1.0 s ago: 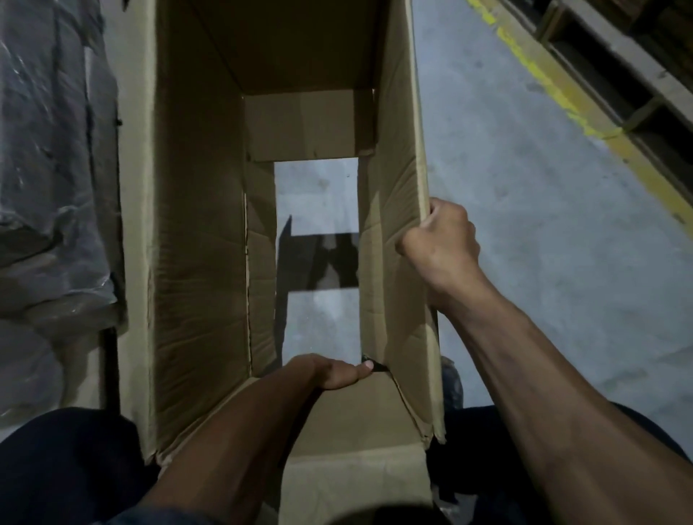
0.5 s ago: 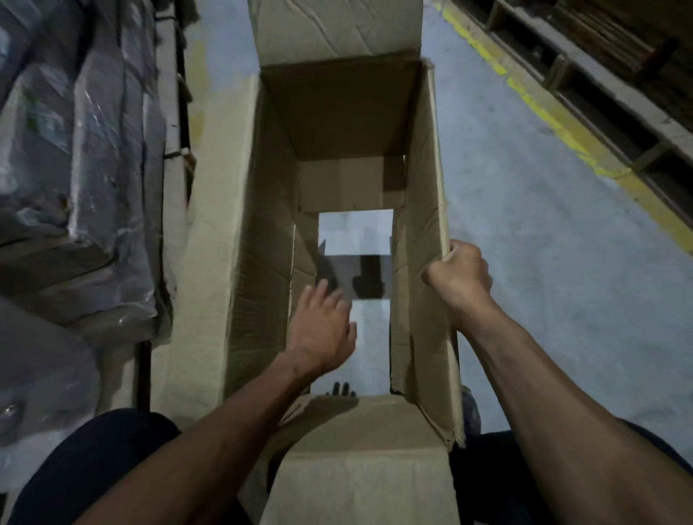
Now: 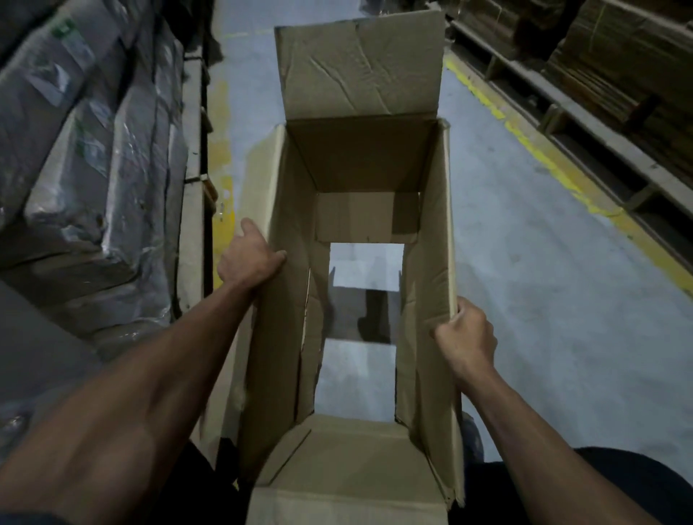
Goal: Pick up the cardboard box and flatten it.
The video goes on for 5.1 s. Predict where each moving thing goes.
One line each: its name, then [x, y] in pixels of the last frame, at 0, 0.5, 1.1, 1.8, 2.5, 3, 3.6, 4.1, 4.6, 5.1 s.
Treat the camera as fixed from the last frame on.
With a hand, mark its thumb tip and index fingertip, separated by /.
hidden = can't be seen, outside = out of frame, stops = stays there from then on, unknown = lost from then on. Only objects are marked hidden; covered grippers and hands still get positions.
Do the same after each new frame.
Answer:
brown cardboard box: [352, 292] [405, 303] [458, 306] [390, 271] [359, 117] outside outside outside outside outside
left hand: [282, 253]/[249, 235] [342, 306]/[349, 283] [439, 349]/[414, 319] [386, 271]/[367, 268] [332, 43]/[312, 83] outside unknown
right hand: [440, 321]/[441, 305] [457, 281]/[475, 271] [485, 276]/[501, 274] [413, 257]/[432, 239] [488, 220]/[516, 271] outside/[555, 46] outside outside outside outside

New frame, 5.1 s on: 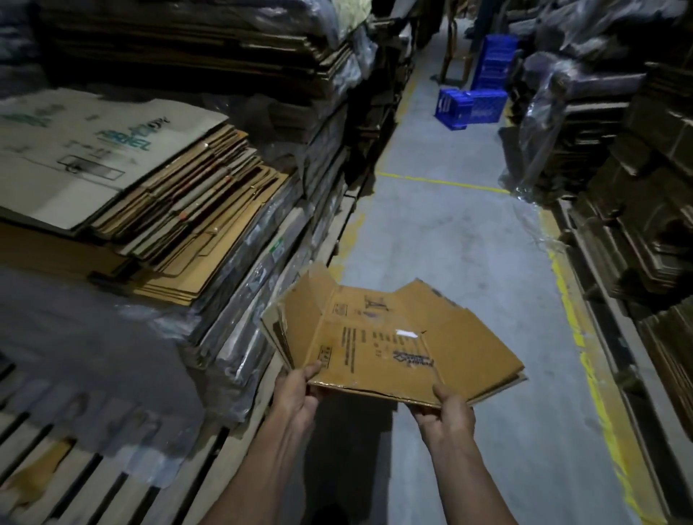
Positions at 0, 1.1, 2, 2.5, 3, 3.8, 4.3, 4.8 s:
brown cardboard box: [381, 338] [406, 154] [193, 64] [120, 25] [113, 114] [113, 109] [111, 110] [117, 110]
left hand: [321, 367]/[319, 362] [371, 228]/[352, 221] [184, 128]/[168, 129] [136, 77]/[113, 79] [130, 165]/[137, 177] [149, 173]/[122, 154] [139, 170]/[128, 149] [137, 171]/[128, 146]
right hand: [427, 387]/[441, 382] [486, 201]/[443, 202] [270, 119]/[266, 116] [193, 75]/[190, 72] [186, 134]/[189, 143] [171, 152]/[151, 129] [170, 158]/[147, 141] [180, 155]/[147, 138]

